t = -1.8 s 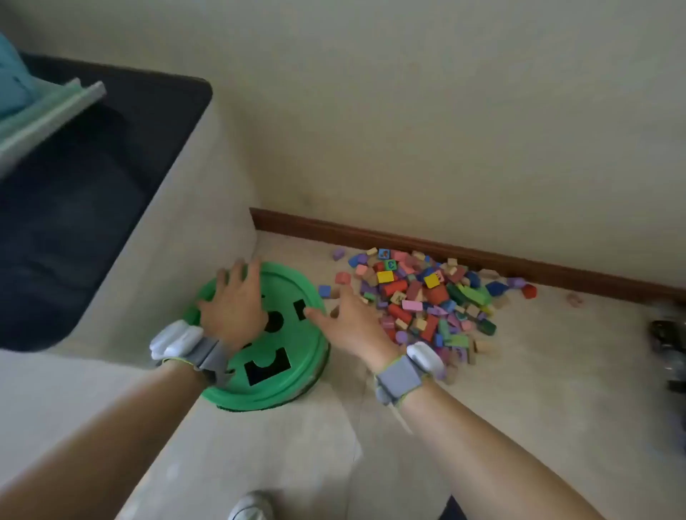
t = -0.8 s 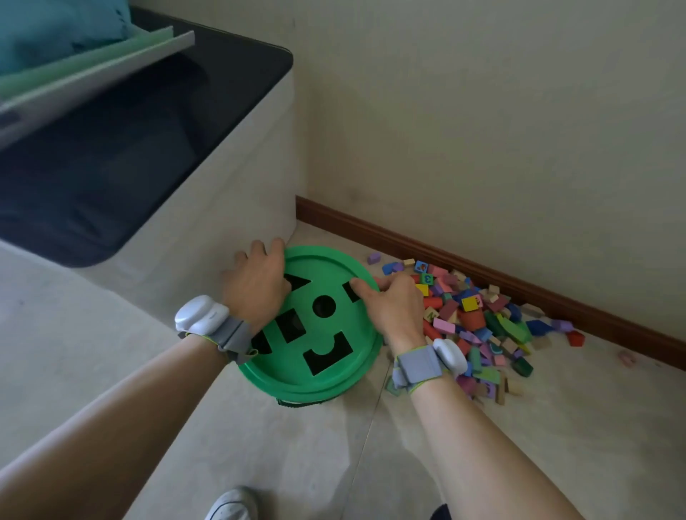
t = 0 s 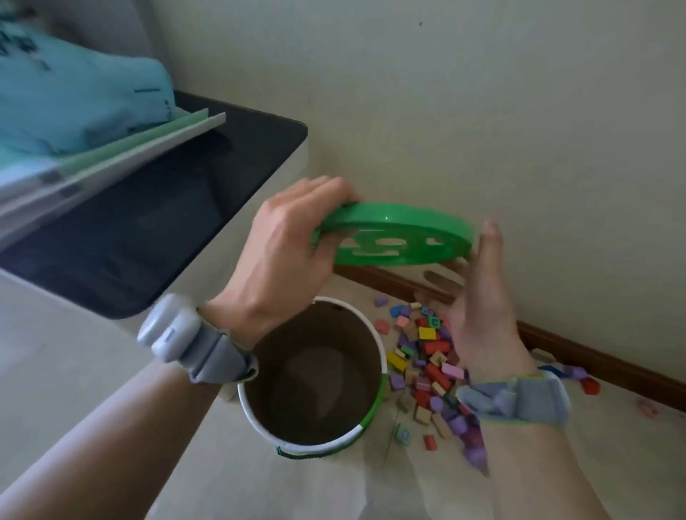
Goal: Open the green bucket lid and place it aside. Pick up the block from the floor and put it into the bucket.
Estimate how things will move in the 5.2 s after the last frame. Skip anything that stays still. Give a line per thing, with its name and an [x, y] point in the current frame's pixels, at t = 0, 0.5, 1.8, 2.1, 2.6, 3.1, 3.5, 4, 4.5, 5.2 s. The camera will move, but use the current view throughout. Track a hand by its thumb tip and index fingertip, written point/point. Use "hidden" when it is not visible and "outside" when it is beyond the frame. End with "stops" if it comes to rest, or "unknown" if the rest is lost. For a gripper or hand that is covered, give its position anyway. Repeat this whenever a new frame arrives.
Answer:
green shape-sorter lid: [392, 234] [303, 187] [254, 176] stops
handful of blue, purple and tan blocks: hidden hidden hidden hidden hidden [391, 327] [395, 326] [403, 323] [388, 284] [320, 382]
left hand: [344, 227]/[355, 216] [266, 240]/[288, 203] [285, 305]/[301, 294] [279, 305]/[293, 292] [281, 306]/[292, 294] [282, 304]/[293, 287] stops
right hand: [487, 222]/[438, 227] [368, 196]/[369, 174] [360, 377]/[366, 336] [351, 346]/[358, 317] [362, 320]/[369, 302] [364, 342]/[374, 328] [371, 338]/[380, 325] [391, 333]/[391, 325] [368, 278]/[369, 275] [312, 386]/[310, 381]

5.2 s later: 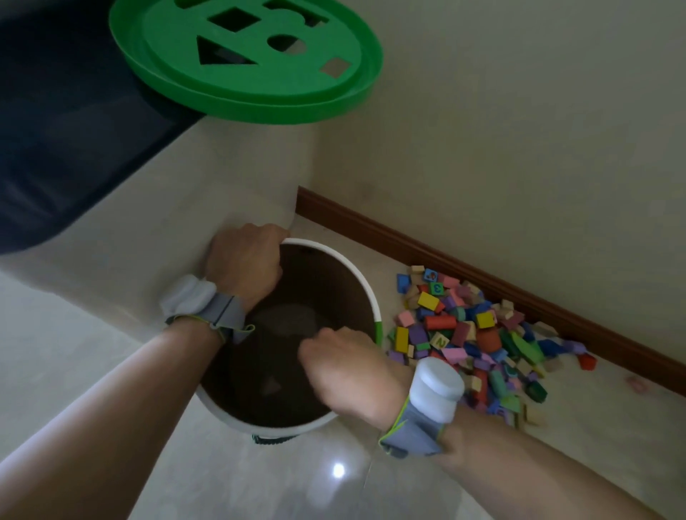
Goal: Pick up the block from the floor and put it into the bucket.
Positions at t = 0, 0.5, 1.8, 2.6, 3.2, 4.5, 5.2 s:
handful of blue, purple and tan blocks: [316, 354] [304, 346] [318, 358] stops
handful of yellow, purple and wooden blocks: hidden hidden [420, 283] [420, 290] [420, 294] [449, 308] [367, 331]
left hand: [272, 255]/[283, 233] [273, 258]/[283, 237] [292, 244]/[301, 227] stops
right hand: [312, 362]/[308, 355] [310, 365]/[308, 353] [395, 283]/[406, 274] [393, 300]/[400, 286] [411, 304]/[404, 289] [455, 287]/[432, 278] [364, 302]/[343, 286]

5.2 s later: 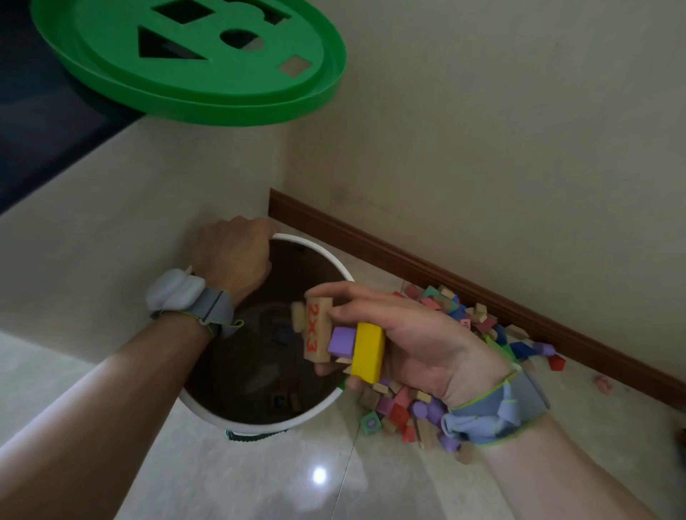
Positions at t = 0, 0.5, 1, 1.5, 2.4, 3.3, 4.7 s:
handful of yellow, purple and wooden blocks: [340, 339] [289, 341] [280, 366] stops
handful of purple, pink and blue blocks: hidden hidden hidden hidden [379, 338] [381, 349] [385, 352]
right hand: [328, 314]/[306, 297] [269, 325]/[284, 338] [346, 266]/[339, 267] [337, 331]/[343, 294] [345, 364]/[362, 331] [351, 353]/[366, 338] [364, 362]/[374, 349]

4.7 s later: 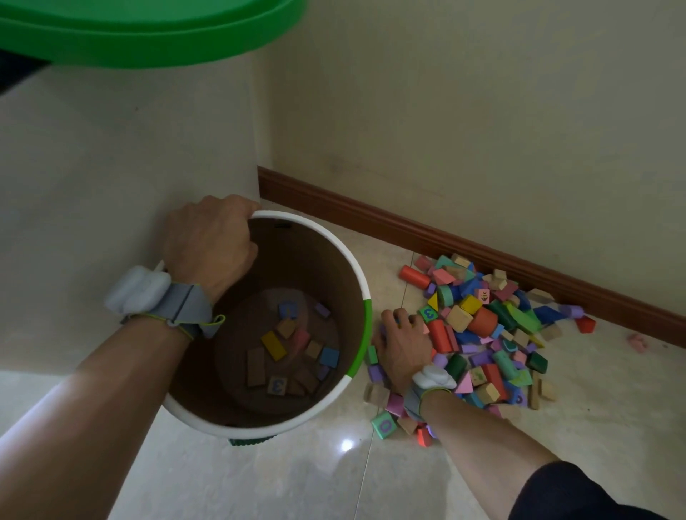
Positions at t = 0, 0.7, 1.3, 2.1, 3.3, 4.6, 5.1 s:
handful of purple, pink and blue blocks: [399, 330] [417, 322] [385, 257] [293, 316] [283, 361] stops
handful of green, pink and wooden blocks: hidden hidden hidden hidden [391, 370] [394, 325] [415, 311]
right hand: [378, 342]/[387, 328] [412, 297]/[413, 302] [354, 219]/[353, 227] [277, 321]/[265, 316] [353, 404]/[353, 355] [376, 331]/[379, 314] [396, 312]/[398, 301]

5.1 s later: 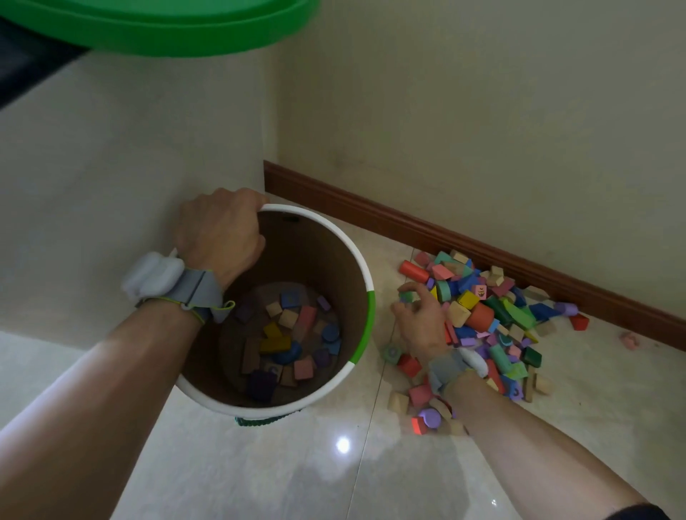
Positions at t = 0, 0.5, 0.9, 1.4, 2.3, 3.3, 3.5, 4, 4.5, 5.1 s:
handful of green, pink and wooden blocks: [414, 305] [419, 256] [341, 288] [307, 285] [336, 300] stops
handful of red and mint green blocks: hidden hidden hidden hidden [426, 268] [431, 267] [432, 267] [431, 269] [428, 272] [444, 266]
left hand: [252, 226]/[259, 201] [251, 222]/[257, 196] [254, 225]/[261, 200] [255, 226]/[261, 201] [275, 214]/[282, 189] [304, 201]/[310, 176] stops
right hand: [396, 304]/[397, 294] [405, 222]/[394, 203] [314, 240]/[296, 236] [286, 284]/[275, 270] [397, 254]/[418, 226] [409, 272]/[421, 252] [409, 272]/[420, 250] [410, 278]/[415, 256] [418, 289]/[420, 268] [439, 281]/[437, 264]

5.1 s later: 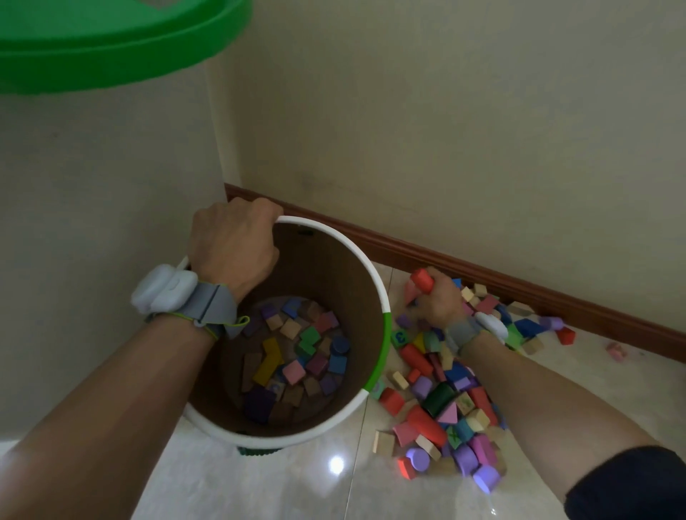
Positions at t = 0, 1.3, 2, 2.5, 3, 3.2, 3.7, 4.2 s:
handful of red and mint green blocks: [424, 286] [330, 324] [330, 318] [286, 345] stops
handful of red, purple and wooden blocks: hidden hidden hidden [414, 449] [414, 449] [400, 412] [403, 392] [400, 387]
left hand: [265, 236]/[271, 207] [268, 241]/[289, 217] [269, 243]/[297, 230] [265, 244]/[293, 228] [259, 250]/[285, 230] [259, 249]/[285, 229] [259, 252]/[286, 233] [258, 252]/[286, 235]
right hand: [420, 304]/[417, 287] [291, 351]/[279, 310] [299, 302]/[315, 277] [429, 240]/[414, 247] [375, 469]/[360, 409] [367, 428]/[360, 388] [370, 394]/[372, 370] [367, 384]/[372, 358]

